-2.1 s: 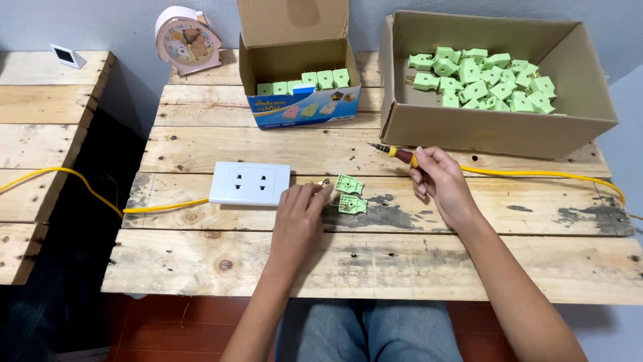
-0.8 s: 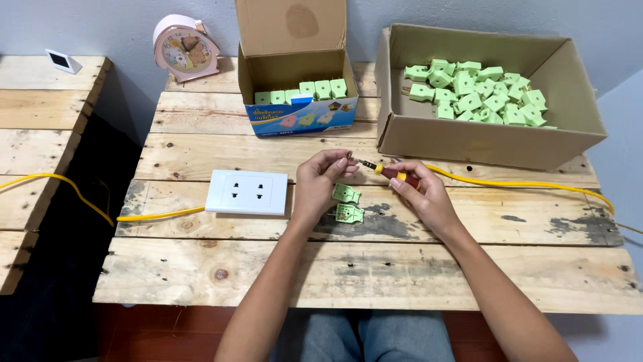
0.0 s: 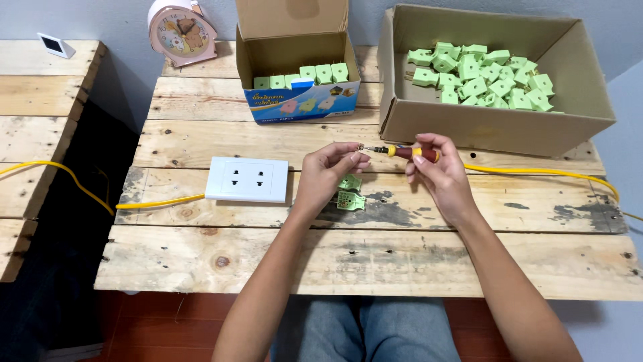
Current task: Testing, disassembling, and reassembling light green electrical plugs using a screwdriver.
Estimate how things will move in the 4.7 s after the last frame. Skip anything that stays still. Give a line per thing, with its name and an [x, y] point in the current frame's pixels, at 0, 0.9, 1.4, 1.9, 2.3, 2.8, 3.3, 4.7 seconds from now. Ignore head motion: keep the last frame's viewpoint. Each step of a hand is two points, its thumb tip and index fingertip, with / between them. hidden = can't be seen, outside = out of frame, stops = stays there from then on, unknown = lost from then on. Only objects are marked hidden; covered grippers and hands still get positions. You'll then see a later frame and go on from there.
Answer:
right hand: [418, 157]/[419, 140] [422, 147]/[411, 148] [417, 160]/[419, 147] [418, 153]/[415, 159] [419, 151]/[411, 160] [414, 159]/[417, 151] [418, 153]/[407, 166] [413, 155]/[412, 153]

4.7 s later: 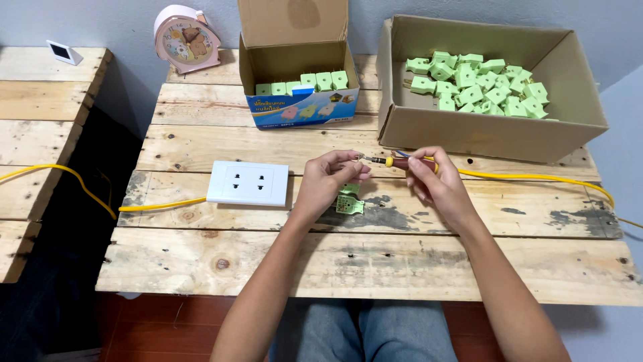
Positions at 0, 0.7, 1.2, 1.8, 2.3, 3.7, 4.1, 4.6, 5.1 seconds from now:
light green plug cover half: [349, 188] [349, 188] [349, 188] [349, 188] [349, 188] [349, 188] [348, 185] [361, 195] [349, 195]
small brass plug prong: [360, 158] [359, 158] [361, 157] [333, 190] [341, 199] [343, 206] [341, 203] [342, 198] hidden
left hand: [361, 165]/[361, 156] [360, 165]/[360, 155] [359, 162]/[362, 150] [332, 184]/[342, 182] [332, 196]/[339, 202] [354, 219]/[347, 200] [353, 218]/[344, 199] [353, 216]/[344, 192] [351, 210]/[325, 158]
right hand: [411, 159]/[410, 158] [410, 165]/[413, 154] [416, 160]/[413, 152] [400, 169]/[403, 157] [399, 173]/[400, 159] [401, 167]/[405, 157] [355, 190]/[360, 183] [358, 209]/[362, 197] [350, 206]/[345, 198]

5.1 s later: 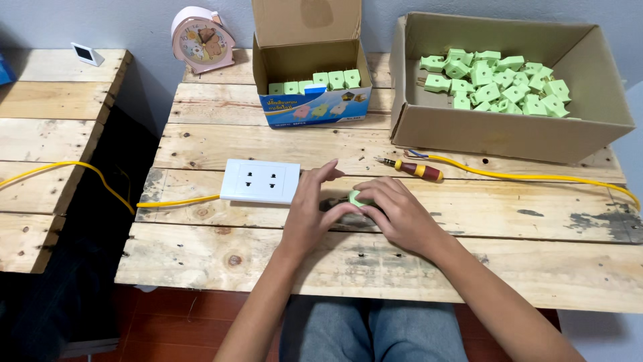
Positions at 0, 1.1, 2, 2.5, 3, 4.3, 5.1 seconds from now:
light green plug body: [359, 199] [371, 183] [402, 159] [367, 155] [378, 146] [349, 141] [339, 138]
light green plug cover half: [359, 196] [371, 181] [402, 157] [367, 154] [378, 144] [350, 141] [339, 139]
left hand: [360, 211]/[335, 159] [337, 184]/[333, 168] [364, 162]/[360, 166] [369, 156]/[362, 150] [381, 160]/[379, 141] [345, 146]/[349, 144] [333, 139]/[343, 136]
right hand: [360, 207]/[355, 198] [374, 190]/[372, 185] [412, 159]/[411, 147] [380, 153]/[376, 142] [391, 150]/[384, 140] [348, 162]/[351, 142] [362, 160]/[364, 159]

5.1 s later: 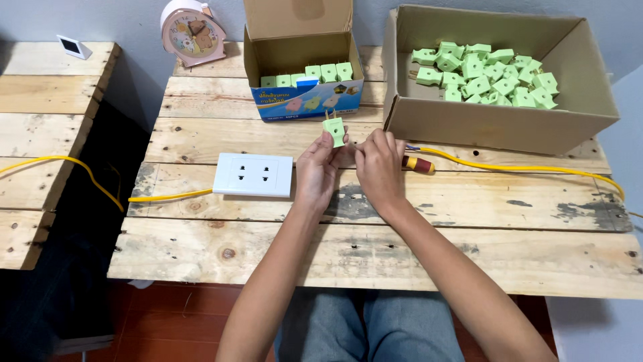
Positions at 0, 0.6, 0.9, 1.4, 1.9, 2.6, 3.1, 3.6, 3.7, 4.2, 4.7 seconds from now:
red and yellow screwdriver: [407, 162] [407, 162] [407, 162] [407, 162] [391, 147] [386, 150] [388, 150] [387, 154] [385, 153] stops
light green plug body: [334, 132] [355, 145] [355, 142] [351, 141] [335, 134] [346, 138] stops
light green plug cover half: [334, 132] [355, 145] [355, 142] [351, 141] [335, 134] [344, 138] stops
tiny metal screw: [357, 146] [359, 142] [356, 141] [351, 140] [336, 133] hidden hidden hidden hidden hidden hidden
left hand: [327, 132]/[337, 130] [346, 141]/[356, 144] [345, 141]/[354, 145] [340, 137]/[353, 140] [327, 133]/[335, 134] [341, 138]/[345, 137] [341, 139]/[343, 138] [341, 140]/[342, 140] stops
right hand: [356, 153]/[358, 152] [359, 139]/[362, 139] [357, 151]/[357, 144] [373, 152]/[370, 137] [394, 157]/[388, 142] [385, 156]/[392, 142] [399, 153]/[403, 139] [401, 149]/[406, 143] [390, 159]/[406, 142] [388, 161]/[399, 150] [394, 153]/[400, 161]

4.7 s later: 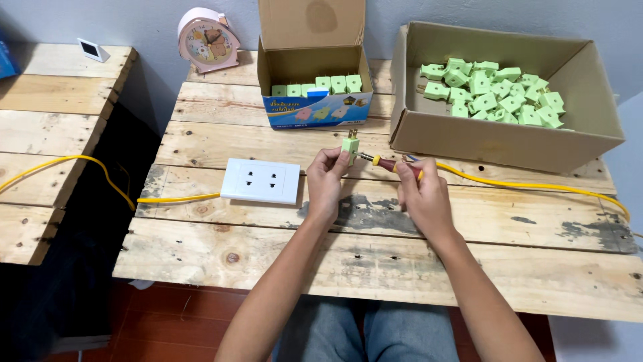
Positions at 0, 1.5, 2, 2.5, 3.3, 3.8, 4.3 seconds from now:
red and yellow screwdriver: [389, 165] [392, 164] [389, 165] [387, 168] [383, 171] [381, 178] [381, 169]
light green plug body: [350, 149] [351, 147] [349, 145] [350, 146] [349, 147] [347, 145] [330, 140]
light green plug cover half: [348, 149] [349, 147] [347, 145] [348, 146] [347, 147] [345, 145] [329, 140]
left hand: [346, 149]/[347, 150] [350, 152]/[348, 138] [347, 151]/[345, 139] [346, 152]/[345, 139] [345, 153]/[345, 140] [339, 151]/[342, 138] [321, 141]/[322, 134]
right hand: [402, 165]/[407, 173] [394, 172]/[412, 162] [390, 172]/[405, 171] [399, 165]/[405, 187] [400, 163]/[395, 200] [392, 167]/[389, 201] [375, 182]/[368, 175]

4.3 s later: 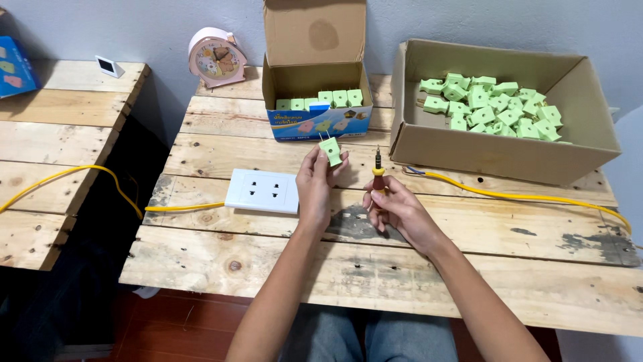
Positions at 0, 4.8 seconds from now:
left hand: [322, 153]/[323, 146] [421, 102]/[429, 90]
right hand: [373, 192]/[367, 186] outside

